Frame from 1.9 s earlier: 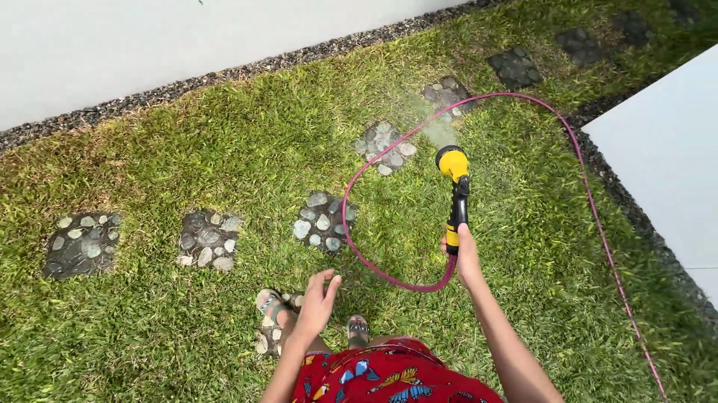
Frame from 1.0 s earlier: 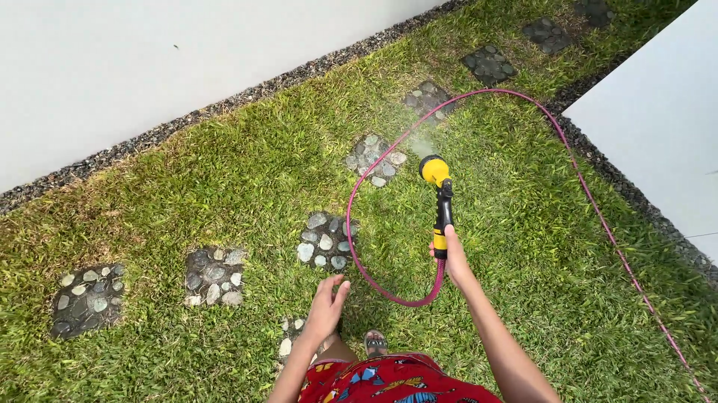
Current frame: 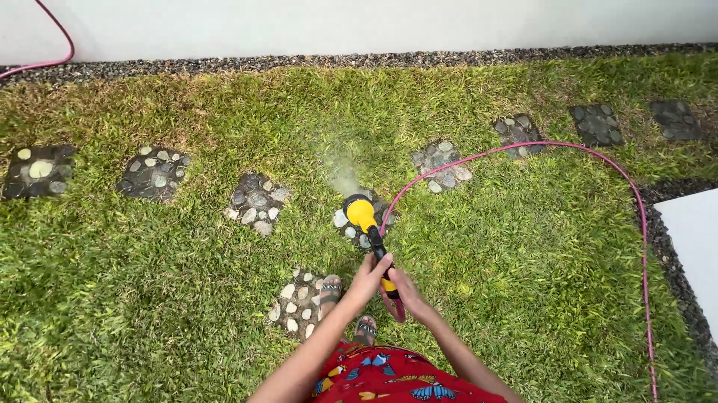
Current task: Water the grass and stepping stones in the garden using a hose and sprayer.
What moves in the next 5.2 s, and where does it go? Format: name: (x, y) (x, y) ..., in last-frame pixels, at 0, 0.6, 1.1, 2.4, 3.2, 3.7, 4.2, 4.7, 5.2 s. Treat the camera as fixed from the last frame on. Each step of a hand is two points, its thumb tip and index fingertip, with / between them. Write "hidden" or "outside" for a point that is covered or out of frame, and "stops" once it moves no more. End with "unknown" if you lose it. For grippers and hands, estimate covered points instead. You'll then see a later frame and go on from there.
yellow and black spray nozzle: (374, 237) (350, 277) (267, 281) outside outside outside outside outside (144, 367)
pink garden hose: (460, 162) (440, 184) (391, 209) (310, 346) outside outside outside outside (249, 391)
left hand: (389, 256)/(388, 258) (371, 300)/(371, 298) (286, 302)/(290, 298) outside outside outside outside outside outside
right hand: (393, 270)/(385, 283) (377, 308)/(368, 314) (300, 307)/(297, 313) outside outside outside outside outside (183, 373)/(200, 377)

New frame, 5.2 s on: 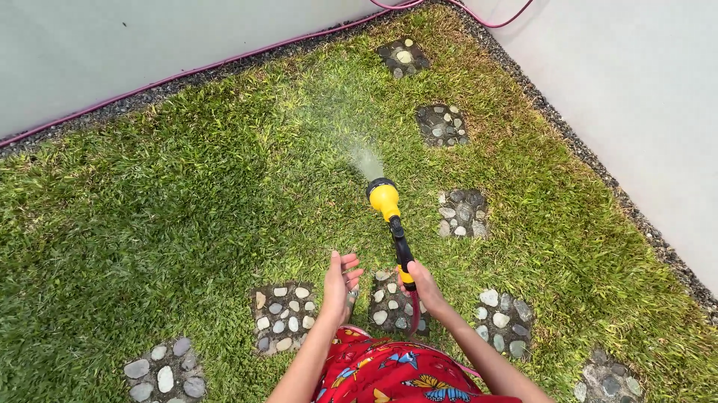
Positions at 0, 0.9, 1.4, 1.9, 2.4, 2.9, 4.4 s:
yellow and black spray nozzle: (396, 228) (421, 250) (413, 257) (392, 254) (384, 248) (413, 220) (475, 216)
pink garden hose: (414, 322) (523, 388) (529, 388) (534, 394) (549, 397) (556, 395) outside
left hand: (334, 254)/(355, 257) (360, 248)/(379, 255) (358, 248)/(379, 256) (348, 250)/(369, 257) (346, 253)/(367, 260) (349, 253)/(368, 259) (380, 251)/(397, 263)
right hand: (410, 262)/(397, 271) (434, 284)/(418, 291) (434, 287)/(417, 301) (414, 280)/(405, 294) (408, 275)/(399, 288) (421, 255)/(412, 261) (477, 257)/(453, 257)

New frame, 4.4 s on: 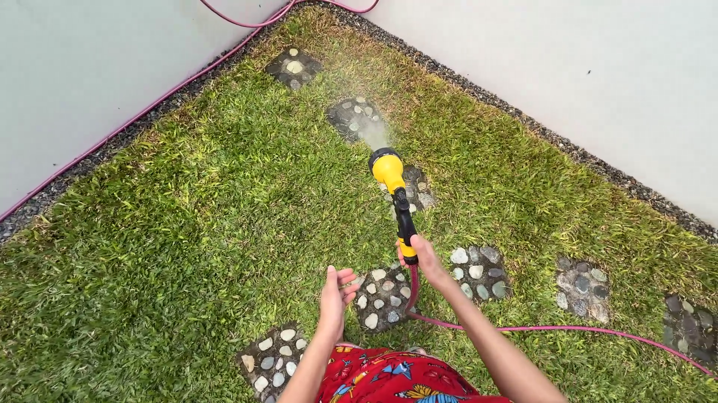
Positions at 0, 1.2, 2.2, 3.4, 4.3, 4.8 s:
yellow and black spray nozzle: (399, 200) (415, 239) (456, 266) (381, 197) (379, 218) (478, 248)
pink garden hose: (550, 328) (574, 329) (607, 326) (549, 330) (536, 331) (584, 325)
left hand: (329, 270)/(351, 272) (428, 255)/(421, 249) (471, 283)/(458, 279) (333, 253)/(336, 247) (326, 262)/(331, 256) (379, 259)/(382, 257)
right hand: (414, 238)/(398, 245) (430, 279)/(411, 284) (465, 308)/(439, 318) (403, 230)/(389, 241) (391, 249)/(386, 260) (484, 280)/(459, 286)

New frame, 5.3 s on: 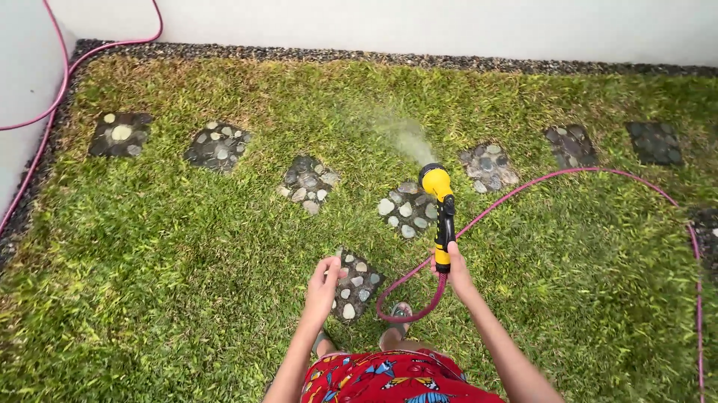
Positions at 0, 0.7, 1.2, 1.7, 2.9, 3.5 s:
yellow and black spray nozzle: (445, 210) (591, 248) (684, 312) (700, 393) outside outside
pink garden hose: (505, 198) (535, 199) (567, 200) (575, 199) (608, 192) (597, 193)
left hand: (337, 261)/(341, 260) (447, 248)/(446, 248) (491, 259)/(488, 261) (527, 260)/(519, 265) (546, 290)/(537, 295) (540, 290)/(533, 295)
right hand: (454, 241)/(433, 251) (590, 281)/(559, 281) (665, 339)/(625, 324) outside/(632, 382) outside outside

